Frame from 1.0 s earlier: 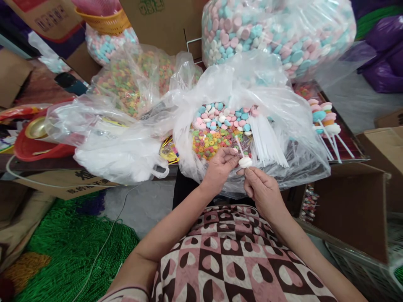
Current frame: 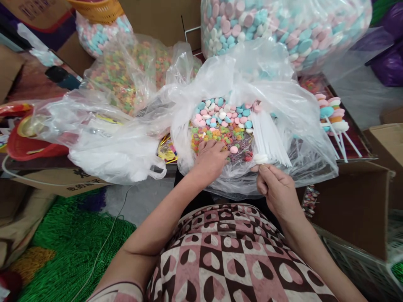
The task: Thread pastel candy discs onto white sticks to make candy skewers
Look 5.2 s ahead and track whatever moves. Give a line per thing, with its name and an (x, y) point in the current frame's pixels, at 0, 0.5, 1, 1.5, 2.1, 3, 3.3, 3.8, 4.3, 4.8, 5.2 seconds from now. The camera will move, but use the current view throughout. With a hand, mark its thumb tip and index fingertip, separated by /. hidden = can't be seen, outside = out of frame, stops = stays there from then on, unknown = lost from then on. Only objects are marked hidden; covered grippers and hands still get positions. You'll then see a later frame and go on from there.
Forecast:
white stick with stacked candies: (260, 159) (256, 159) (253, 159) (242, 166) (255, 158) (242, 167) (243, 168) (244, 168) (244, 168) (248, 165) (267, 158)
green gummy candy: hidden hidden hidden (226, 144) (253, 153) (240, 163) (240, 164) (242, 164) (241, 164) (246, 160) (267, 151)
left hand: (227, 160)/(227, 158) (224, 153)/(222, 154) (224, 154)/(222, 156) (229, 139)/(225, 142) (231, 153)/(231, 152) (230, 138)/(228, 144) (231, 139)/(228, 146) (229, 140)/(229, 145) (230, 141)/(229, 146) (248, 153)/(245, 157) (236, 148)/(235, 150)
right hand: (259, 164)/(251, 171) (256, 165)/(249, 172) (253, 166)/(246, 173) (242, 172)/(238, 180) (253, 165)/(248, 172) (242, 173)/(237, 182) (243, 174)/(238, 182) (244, 174)/(239, 181) (244, 174)/(239, 182) (248, 170)/(242, 178) (262, 164)/(258, 172)

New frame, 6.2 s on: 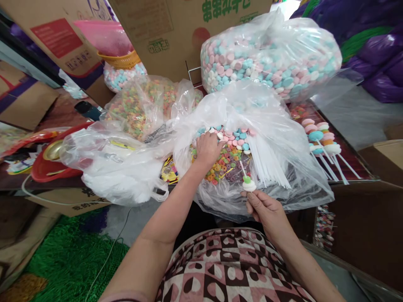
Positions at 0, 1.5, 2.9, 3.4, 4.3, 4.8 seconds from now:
white stick with stacked candies: (249, 185) (244, 187) (243, 189) (246, 186) (263, 178) (262, 178)
green gummy candy: (247, 180) (240, 181) (240, 184) (244, 183) (262, 175) (261, 175)
blue and pink candy disc: hidden (226, 162) (231, 167) (242, 176) (260, 169) (259, 169)
left hand: (223, 142)/(218, 140) (230, 162)/(229, 158) (232, 170)/(235, 163) (238, 179)/(248, 173) (230, 164)/(235, 164) (227, 164)/(227, 165)
right hand: (247, 192)/(241, 197) (243, 197)/(237, 199) (243, 198)/(236, 202) (246, 195)/(240, 202) (260, 187)/(257, 193) (259, 188)/(255, 192)

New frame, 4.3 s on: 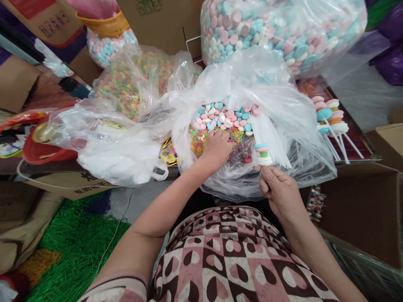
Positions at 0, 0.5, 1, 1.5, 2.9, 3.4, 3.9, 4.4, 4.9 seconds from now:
white stick with stacked candies: (264, 157) (263, 157) (265, 156) (254, 161) (245, 165) (243, 165) (242, 164) (244, 165) (255, 161)
green gummy candy: (264, 154) (263, 154) (264, 154) (253, 160) (245, 163) (242, 164) (242, 163) (243, 164) (255, 160)
blue and pink candy disc: (262, 148) (261, 148) (262, 147) (249, 154) (241, 157) (239, 158) (238, 157) (241, 158) (252, 154)
purple gummy candy: hidden hidden hidden (240, 136) (231, 143) (232, 146) (231, 143) (238, 151) (251, 147)
left hand: (231, 145)/(235, 146) (227, 146)/(226, 146) (240, 146)/(239, 147) (241, 139)/(243, 139) (235, 138)/(231, 140) (235, 142)/(234, 144) (233, 136)/(232, 136) (239, 144)/(243, 149) (226, 126)/(231, 120)
right hand: (261, 165)/(257, 172) (260, 166)/(255, 171) (261, 165)/(257, 172) (255, 170)/(249, 177) (248, 174)/(241, 180) (245, 175)/(239, 181) (243, 174)/(238, 181) (249, 170)/(246, 180) (261, 167)/(254, 175)

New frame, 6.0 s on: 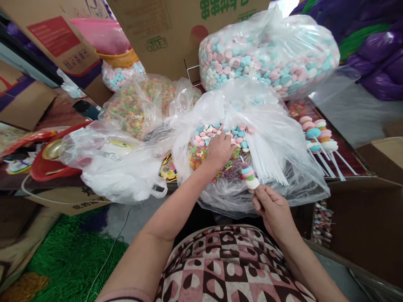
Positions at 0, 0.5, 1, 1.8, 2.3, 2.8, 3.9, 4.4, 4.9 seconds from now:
white stick with stacked candies: (251, 179) (255, 177) (257, 171) (273, 164) (243, 193) (243, 191) (238, 179) (325, 130) (307, 132)
green gummy candy: (250, 178) (255, 176) (256, 170) (272, 163) (242, 193) (241, 189) (239, 179) hidden hidden
blue and pink candy disc: (247, 172) (252, 170) (254, 163) (276, 156) (238, 186) (238, 183) (238, 172) (323, 121) hidden
purple gummy candy: (245, 166) (250, 163) (252, 156) (279, 148) (234, 180) (235, 177) hidden hidden hidden
pink candy disc: hidden (231, 147) (238, 168) (246, 178) (226, 162) (229, 166) (236, 162) (316, 108) (300, 120)
left hand: (233, 144)/(229, 141) (232, 148)/(230, 146) (240, 171)/(238, 166) (250, 179)/(249, 178) (227, 162)/(226, 158) (228, 169)/(231, 162) (230, 171)/(237, 159) (221, 166)/(214, 146) (218, 168)/(224, 160)
right hand: (255, 186)/(253, 196) (258, 185)/(255, 193) (257, 184)/(253, 186) (261, 175)/(259, 179) (248, 207)/(244, 210) (247, 204)/(242, 206) (243, 189)/(235, 197) (334, 144)/(321, 156) (283, 164)/(277, 157)

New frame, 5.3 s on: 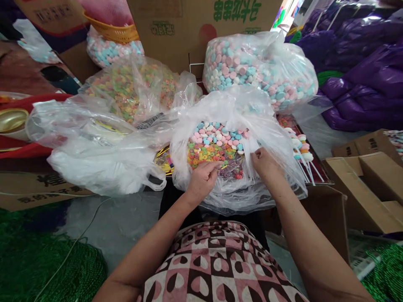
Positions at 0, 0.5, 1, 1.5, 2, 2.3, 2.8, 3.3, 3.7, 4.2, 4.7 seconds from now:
white plastic stick: hidden hidden (234, 174) (250, 180) (285, 178) (263, 202) (260, 197) (260, 190) (246, 169) (249, 175) (246, 185)
white and pink candy disc: hidden hidden hidden hidden hidden hidden hidden (220, 137) (234, 166) (233, 168) (223, 166)
left hand: (214, 168)/(224, 164) (215, 166)/(222, 159) (232, 165)/(233, 159) (225, 160)/(219, 161) (219, 145)/(222, 148) (219, 141)/(216, 143) (218, 138)/(218, 138) (222, 141)/(223, 142) (236, 168)/(230, 169) (239, 169)/(230, 168) (229, 166)/(222, 158)
right hand: (253, 154)/(254, 155) (257, 160)/(255, 160) (240, 185)/(238, 183) (256, 184)/(251, 179) (280, 177)/(270, 181) (267, 181)/(257, 182) (263, 180)/(253, 182) (258, 178)/(249, 181) (238, 159)/(236, 171) (235, 169)/(234, 170) (241, 177)/(231, 174)

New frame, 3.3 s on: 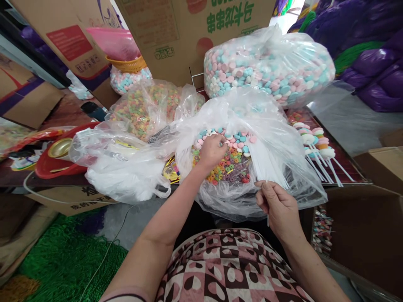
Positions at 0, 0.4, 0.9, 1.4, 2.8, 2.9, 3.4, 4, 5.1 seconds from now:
white plastic stick: (266, 195) (249, 173) (253, 179) (250, 190) (237, 190) (237, 190) (256, 186) (257, 186) (251, 185)
white and pink candy disc: (223, 141) (235, 171) (235, 173) (225, 171) (225, 170) (225, 171) (254, 175) (256, 177) (249, 179)
left hand: (225, 145)/(227, 145) (237, 173)/(232, 174) (239, 174)/(232, 173) (231, 170)/(224, 163) (227, 171)/(226, 167) (227, 172)/(227, 168) (226, 175)/(233, 169) (228, 175)/(229, 179) (231, 175)/(236, 174)
right hand: (262, 182)/(254, 185) (238, 163)/(239, 175) (237, 173)/(237, 174) (243, 181)/(235, 178) (236, 195)/(230, 200) (237, 195)/(231, 201) (252, 181)/(249, 188) (255, 182)/(250, 189) (249, 184)/(244, 191)

